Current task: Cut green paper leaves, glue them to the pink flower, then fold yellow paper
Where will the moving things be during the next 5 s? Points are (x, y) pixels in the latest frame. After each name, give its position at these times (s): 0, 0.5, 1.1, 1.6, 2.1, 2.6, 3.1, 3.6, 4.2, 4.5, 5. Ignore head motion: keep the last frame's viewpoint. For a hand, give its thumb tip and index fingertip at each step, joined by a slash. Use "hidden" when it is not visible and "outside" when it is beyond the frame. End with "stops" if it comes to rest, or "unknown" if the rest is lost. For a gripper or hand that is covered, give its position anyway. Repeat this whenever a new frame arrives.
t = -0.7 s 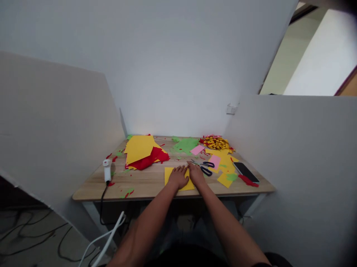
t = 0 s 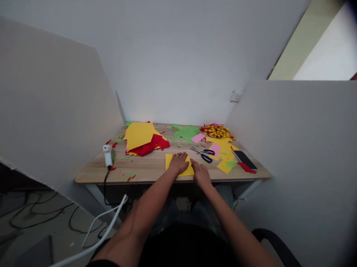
yellow paper sheet: (180, 165) (179, 165) (180, 165) (180, 166) (180, 166) (179, 165) (180, 166) (180, 166) (180, 165) (181, 164) (191, 173)
left hand: (188, 162)/(188, 155) (188, 162)/(187, 155) (188, 162)/(188, 155) (188, 163)/(187, 155) (189, 162)/(188, 155) (189, 162)/(188, 155) (189, 162)/(188, 155) (189, 162)/(188, 155) (188, 162)/(188, 155) (189, 170)/(191, 161) (185, 172)/(189, 170)
right hand: (197, 170)/(191, 160) (198, 170)/(193, 159) (190, 161)/(187, 150) (192, 162)/(188, 151) (199, 174)/(192, 162) (198, 167)/(193, 155) (191, 161)/(188, 150) (193, 162)/(189, 152) (203, 187)/(196, 172) (202, 195)/(198, 186) (192, 182)/(205, 165)

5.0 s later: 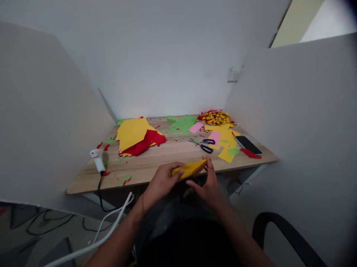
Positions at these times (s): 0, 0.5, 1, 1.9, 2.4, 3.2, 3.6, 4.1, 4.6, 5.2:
yellow paper sheet: (189, 170) (181, 169) (181, 167) (178, 166) (179, 164) (177, 164) (177, 164) (177, 162) (182, 163) (178, 164)
left hand: (182, 170)/(186, 166) (176, 156)/(178, 151) (185, 160)/(184, 153) (186, 162)/(182, 153) (185, 158)/(181, 150) (183, 158)/(182, 150) (183, 158)/(182, 150) (189, 176)/(189, 165) (181, 145)/(182, 139) (181, 158)/(182, 152)
right hand: (191, 178)/(204, 158) (190, 156)/(191, 158) (192, 151)/(194, 153) (194, 154)/(195, 158) (192, 157)/(194, 155) (196, 155)/(195, 159) (195, 156)/(196, 161) (203, 164)/(196, 155) (193, 147)/(191, 153) (189, 151)/(193, 152)

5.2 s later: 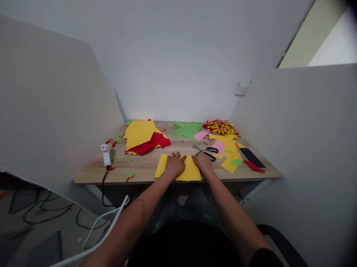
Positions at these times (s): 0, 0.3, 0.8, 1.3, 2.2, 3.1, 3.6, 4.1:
yellow paper sheet: (180, 168) (178, 167) (178, 168) (175, 166) (176, 167) (173, 167) stops
right hand: (192, 157)/(195, 158) (192, 159)/(195, 157) (193, 158)/(196, 155) (193, 160)/(196, 156) (193, 161)/(196, 159) (195, 161)/(197, 168) (198, 167)/(199, 174) (196, 174)/(194, 169)

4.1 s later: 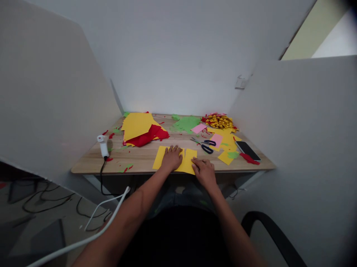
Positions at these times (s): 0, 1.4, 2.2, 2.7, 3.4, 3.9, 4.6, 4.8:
yellow paper sheet: (170, 159) (167, 153) (185, 160) (179, 157) (170, 158) (171, 159) (168, 165) (170, 166)
yellow paper strip: (190, 161) hidden hidden hidden (178, 140) stops
left hand: (180, 155)/(181, 150) (157, 150)/(157, 146) (174, 165)/(173, 162) (173, 155)/(175, 154) (161, 147)/(156, 137) (167, 153)/(164, 143) (171, 157)/(167, 149) (175, 162)/(174, 162)
right hand: (193, 165)/(191, 161) (192, 145)/(188, 140) (199, 141)/(202, 138) (177, 152)/(179, 142) (173, 154)/(175, 153) (170, 156)/(175, 154) (170, 156)/(173, 155) (170, 157)/(172, 157)

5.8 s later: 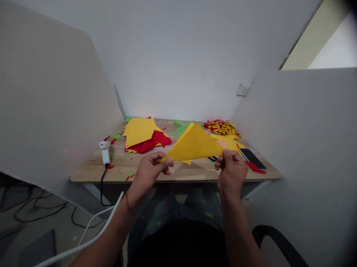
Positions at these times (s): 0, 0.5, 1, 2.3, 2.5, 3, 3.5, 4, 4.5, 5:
yellow paper sheet: (194, 145) (167, 149) (178, 159) (193, 160) (192, 158) (182, 149) (199, 160) (203, 161) (203, 164) (198, 165)
left hand: (176, 159)/(171, 163) (175, 156)/(172, 166) (150, 144)/(162, 146) (188, 167)/(186, 189) (190, 167)/(190, 189) (176, 157)/(179, 171) (185, 163)/(183, 181) (194, 173)/(192, 180) (173, 158)/(175, 160) (189, 174)/(190, 188)
right hand: (223, 148)/(223, 156) (179, 171)/(183, 181) (188, 182)/(194, 195) (186, 171)/(186, 191) (192, 172)/(188, 185) (204, 169)/(195, 181) (196, 170)/(186, 188) (202, 170)/(194, 192) (197, 174)/(186, 191) (190, 172)/(186, 191)

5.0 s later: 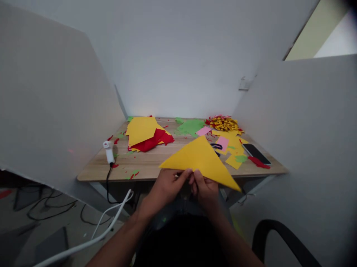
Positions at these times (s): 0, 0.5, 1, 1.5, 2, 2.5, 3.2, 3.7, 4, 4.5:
yellow paper sheet: (201, 161) (181, 149) (195, 166) (191, 165) (190, 158) (198, 171) (186, 170) (187, 155) (186, 155) (186, 158)
left hand: (191, 170)/(193, 184) (180, 158)/(181, 170) (189, 165)/(187, 167) (186, 164)/(184, 157) (183, 166)/(184, 151) (185, 166)/(176, 145) (183, 161)/(173, 154) (176, 156)/(170, 150) (173, 156)/(168, 149) (171, 157)/(170, 149)
right hand: (193, 168)/(190, 187) (235, 159)/(224, 165) (202, 163)/(208, 158) (198, 168)/(196, 162) (197, 170)/(195, 161) (193, 170)/(193, 175) (178, 186)/(190, 155) (196, 163)/(195, 167) (191, 166)/(193, 171) (184, 169)/(183, 169)

